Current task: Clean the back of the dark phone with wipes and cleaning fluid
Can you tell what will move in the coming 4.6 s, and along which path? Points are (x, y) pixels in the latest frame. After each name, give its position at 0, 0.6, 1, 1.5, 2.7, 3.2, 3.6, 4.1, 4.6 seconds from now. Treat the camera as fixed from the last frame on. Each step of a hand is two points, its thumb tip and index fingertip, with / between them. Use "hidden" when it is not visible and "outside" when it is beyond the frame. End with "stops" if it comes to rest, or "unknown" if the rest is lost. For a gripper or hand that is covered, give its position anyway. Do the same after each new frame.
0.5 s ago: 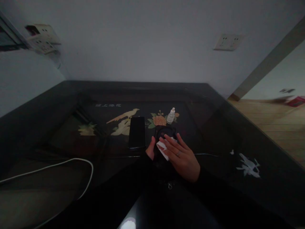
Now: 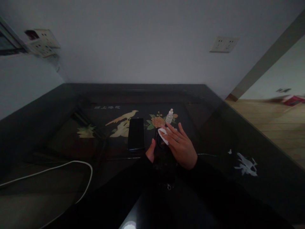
black phone case: (164, 154) (164, 153) (162, 160) (161, 151) (172, 141) (162, 123) stops
dark blue smartphone: (136, 134) (136, 134) (136, 134) (136, 134) hidden hidden (135, 131) (145, 139) (160, 151)
white folded wipe: (164, 135) (173, 139) (160, 149) (184, 141) (190, 143) (190, 144) (186, 145) (186, 144) (179, 132)
left hand: (151, 133)/(162, 127) (156, 135)/(170, 134) (153, 137)/(164, 133) (149, 134)/(168, 136) (170, 128)/(159, 117) (150, 124)/(140, 116) (140, 135)/(132, 125) unknown
right hand: (168, 141)/(159, 133) (178, 144)/(167, 136) (166, 152)/(154, 146) (189, 137)/(178, 133) (194, 137)/(190, 139) (193, 138)/(188, 139) (186, 143)/(186, 141) (188, 142)/(186, 140) (187, 141)/(178, 131)

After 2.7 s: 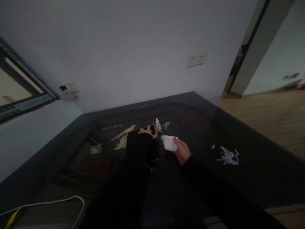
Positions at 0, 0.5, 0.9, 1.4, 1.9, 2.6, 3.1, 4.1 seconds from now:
black phone case: (153, 143) (143, 130) stops
dark blue smartphone: hidden hidden (134, 142) (140, 147) (149, 154) (150, 158) (150, 161) (153, 156)
white folded wipe: (170, 143) (170, 143) (167, 145) (167, 144) (155, 134) (142, 165) (149, 144) (141, 169)
left hand: (158, 134)/(149, 127) (141, 133)/(134, 129) (136, 144)/(130, 138) unknown
right hand: (172, 137)/(170, 139) (171, 138)/(169, 139) (166, 143)/(167, 142) (168, 142)/(166, 140) (162, 140)/(154, 134) (152, 168)/(143, 159) (153, 157)/(144, 149) (150, 172)/(139, 166)

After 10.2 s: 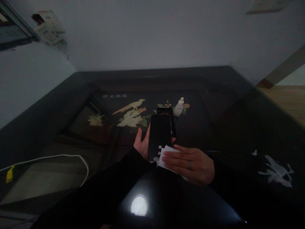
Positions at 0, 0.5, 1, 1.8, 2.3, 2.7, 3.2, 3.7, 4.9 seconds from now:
dark blue smartphone: (160, 138) (165, 149) (166, 151) (167, 150) (165, 146) (164, 143) (162, 139) (168, 153) (163, 146)
white folded wipe: (168, 158) (179, 130) (177, 131) (172, 129) (170, 131) (155, 165) (165, 159) (172, 130) (176, 130)
left hand: (142, 128)/(155, 122) (150, 131)/(163, 128) (153, 134)/(166, 128) (156, 133)/(164, 130) unknown
right hand: (181, 175)/(165, 166) (187, 143)/(176, 131) (183, 146)/(171, 135) (176, 149)/(163, 138) (178, 149)/(165, 136) (164, 181)/(149, 171) (176, 179)/(162, 165) (179, 144)/(167, 132) (183, 146)/(171, 136)

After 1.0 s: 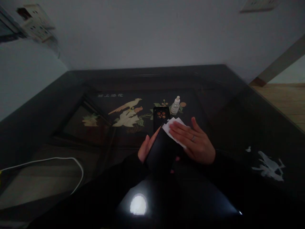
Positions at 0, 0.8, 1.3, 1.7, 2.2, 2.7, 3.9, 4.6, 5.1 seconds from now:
dark blue smartphone: (163, 151) (164, 150) (162, 146) (161, 142) (159, 138) (165, 152) (160, 145) (165, 144) (163, 146)
white folded wipe: (173, 130) (168, 129) (167, 130) (153, 165) (162, 159) (169, 129) (173, 130) (156, 167) (159, 146)
right hand: (180, 146)/(168, 135) (173, 148)/(160, 138) (175, 148)/(162, 136) (161, 181)/(146, 172) (173, 178)/(159, 165) (176, 144)/(164, 132) (180, 145)/(168, 135) (169, 169)/(156, 163) (169, 159)/(155, 152)

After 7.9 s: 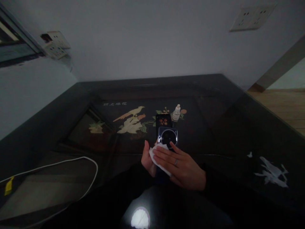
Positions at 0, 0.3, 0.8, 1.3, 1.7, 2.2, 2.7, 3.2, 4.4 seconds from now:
dark blue smartphone: (165, 149) (165, 150) (160, 147) (166, 150) (162, 152) (163, 151) (166, 151) (166, 156) (173, 175)
white folded wipe: (159, 157) (157, 169) (173, 169) (164, 164) (174, 154) (174, 159) (166, 159) (183, 140) (184, 145)
right hand: (168, 173)/(153, 160) (168, 187)/(151, 173) (186, 189)/(168, 175) (175, 178)/(160, 167) (184, 172)/(169, 160) (186, 177)/(170, 166) (177, 175)/(163, 163) (189, 153)/(178, 140) (194, 146)/(180, 148)

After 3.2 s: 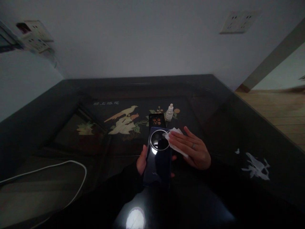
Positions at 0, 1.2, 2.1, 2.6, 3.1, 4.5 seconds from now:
dark blue smartphone: (158, 156) (165, 175) (169, 181) (159, 157) (159, 146) hidden
white folded wipe: (175, 140) (176, 145) (175, 150) (172, 136) (158, 154) (150, 176)
left hand: (146, 144)/(167, 145) (157, 153)/(176, 150) (158, 153)/(180, 157) (147, 144)/(165, 143) (143, 137)/(164, 136) unknown
right hand: (181, 153)/(170, 140) (186, 145)/(173, 148) (183, 147)/(172, 155) (180, 146)/(168, 134) (166, 164)/(153, 155) (161, 184)/(146, 178)

